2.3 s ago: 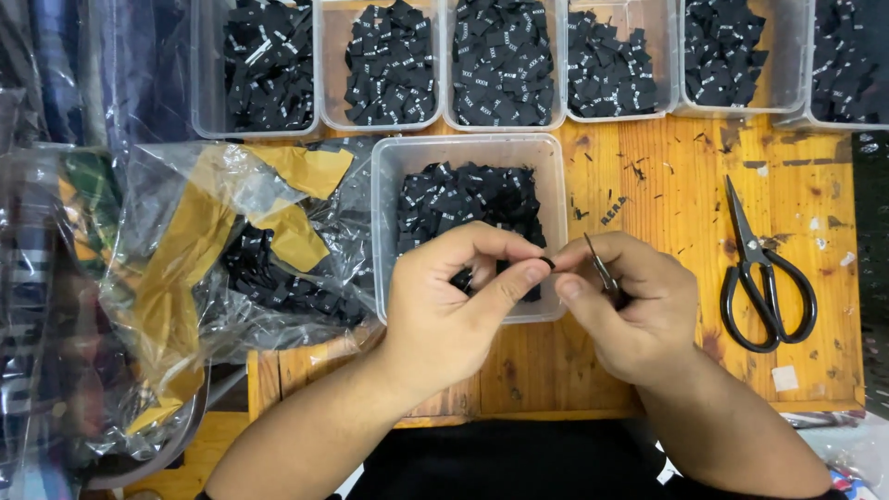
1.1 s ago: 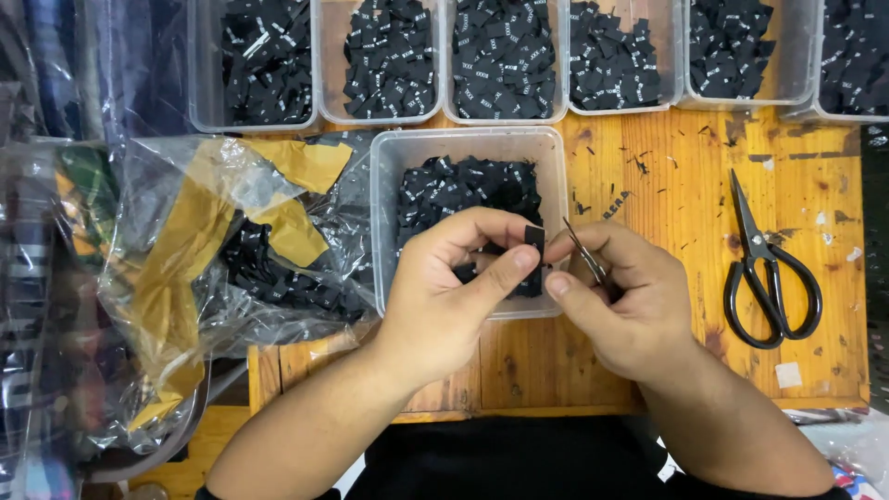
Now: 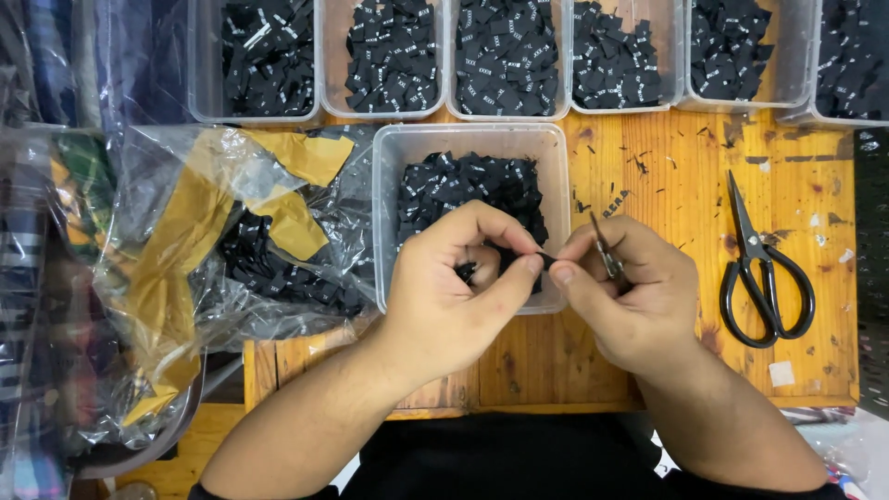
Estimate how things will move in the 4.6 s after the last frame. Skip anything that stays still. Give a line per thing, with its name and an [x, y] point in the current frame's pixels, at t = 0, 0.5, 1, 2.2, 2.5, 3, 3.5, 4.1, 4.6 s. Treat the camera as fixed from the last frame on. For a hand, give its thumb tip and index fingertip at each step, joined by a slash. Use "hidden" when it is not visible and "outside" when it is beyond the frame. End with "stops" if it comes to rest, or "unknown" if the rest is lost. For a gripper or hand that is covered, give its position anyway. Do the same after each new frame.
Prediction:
small metal thread snips: [608, 257] [618, 259] [621, 247] [563, 255] [562, 258] stops
small black fabric label: [545, 258] [554, 260] [540, 243] [528, 241] stops
left hand: [536, 259]/[528, 261] [544, 267]/[549, 261] [538, 254]/[547, 231] [523, 251]/[525, 240] stops
right hand: [557, 265]/[565, 264] [566, 263]/[580, 258] [590, 260]/[583, 248] [569, 277]/[541, 252] [562, 278]/[536, 248] [554, 282]/[534, 256] [556, 280]/[532, 259] [565, 275]/[537, 256] [556, 281]/[532, 261]

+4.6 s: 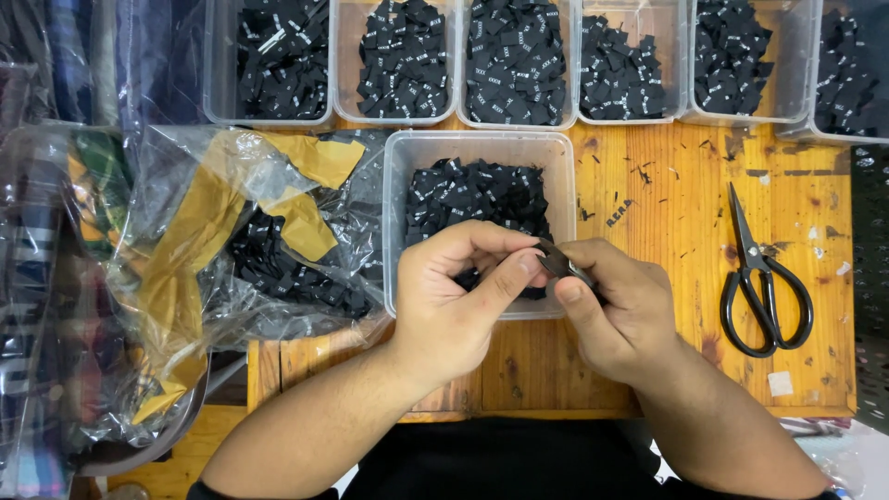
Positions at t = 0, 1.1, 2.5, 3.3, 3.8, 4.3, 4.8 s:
small metal thread snips: [565, 265] [567, 272] [565, 276] [564, 275] [573, 270] [583, 257] [568, 265]
right hand: [565, 287]/[541, 266] [564, 292]/[542, 273] [564, 295]/[543, 274] [560, 297]/[542, 278] [578, 293]/[556, 274] [595, 276]/[568, 273] [574, 283]/[554, 275]

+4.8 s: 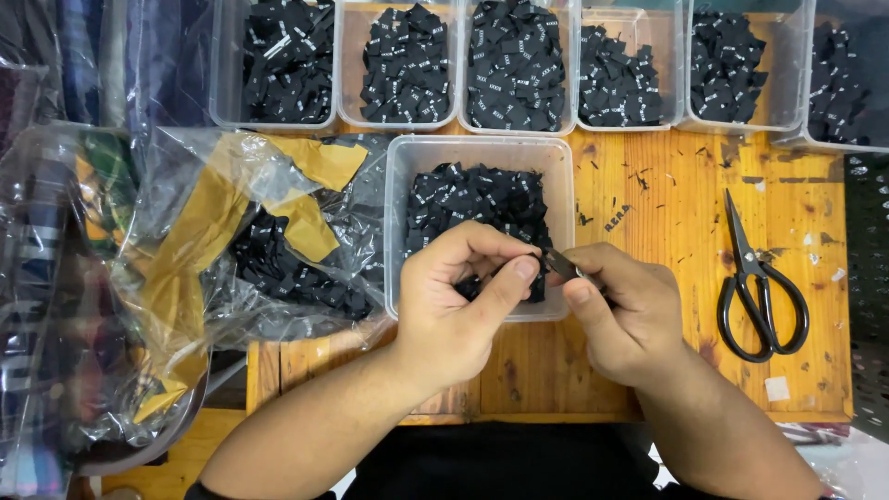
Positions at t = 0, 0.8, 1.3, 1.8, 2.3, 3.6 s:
small metal thread snips: [567, 268] [568, 280] [568, 280] [567, 279] [567, 278] [584, 282]
left hand: [530, 264]/[527, 258] [529, 269]/[532, 262] [531, 266]/[532, 259] [531, 269]/[532, 262] [530, 269]/[529, 266] [311, 100]/[301, 120]

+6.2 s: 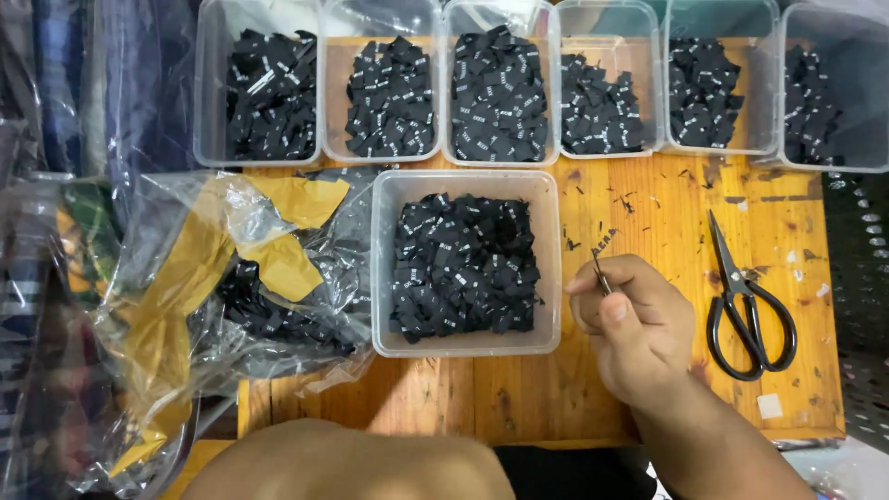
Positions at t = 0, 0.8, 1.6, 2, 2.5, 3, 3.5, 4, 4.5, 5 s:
small metal thread snips: [601, 276] [568, 304] [611, 302] [608, 295] [609, 281] [612, 282] [571, 293] [552, 295] [549, 301] [543, 298]
small black fabric label: hidden [496, 282] [539, 282] [544, 277] [553, 289] [552, 289] [527, 281] [524, 281] [526, 291] [518, 287]
left hand: [855, 401]/[731, 413] [482, 286]/[528, 228] [520, 270]/[542, 279] [532, 285]/[528, 286] [541, 295]/[538, 293] [542, 299]/[540, 293] [526, 289]/[524, 283] [521, 288]/[522, 283] [522, 296]/[524, 292] [514, 294]/[514, 286]
right hand: [616, 298]/[579, 290] [521, 303]/[528, 253] [559, 285]/[565, 274] [564, 287]/[566, 264] [568, 290]/[569, 287] [569, 287]/[566, 290] [587, 316]/[543, 303] [561, 320]/[539, 306] [557, 324]/[539, 309] [557, 324]/[534, 313]

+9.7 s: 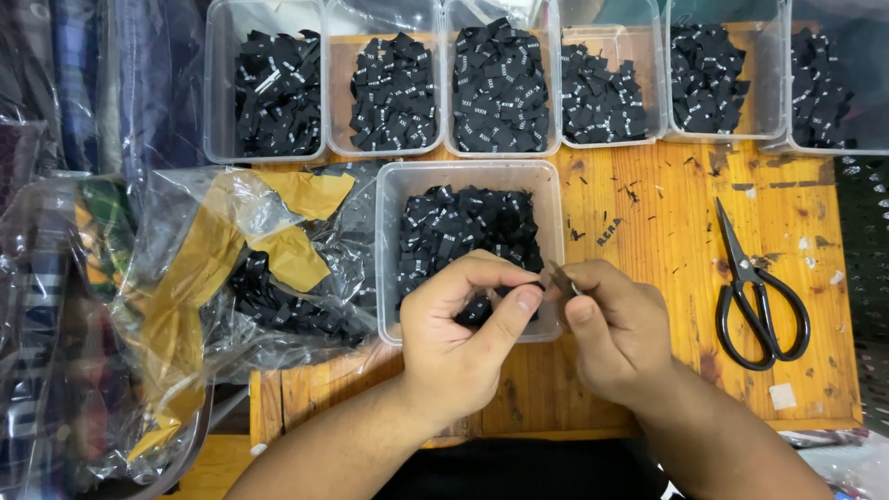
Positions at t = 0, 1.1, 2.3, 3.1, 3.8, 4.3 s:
small metal thread snips: [564, 281] [591, 270] [594, 285] [601, 287] [552, 284] [545, 287]
small black fabric label: [536, 285] [542, 285] [539, 282] [547, 290] [503, 255] [515, 265]
left hand: [532, 290]/[531, 283] [538, 294]/[528, 296] [544, 289]/[542, 285] [538, 299]/[536, 290] [493, 267]/[491, 249] [506, 273]/[508, 260]
right hand: [576, 305]/[551, 291] [571, 292]/[556, 283] [557, 294]/[560, 294] [568, 302]/[563, 288] [556, 305]/[527, 278] [552, 306]/[522, 281]

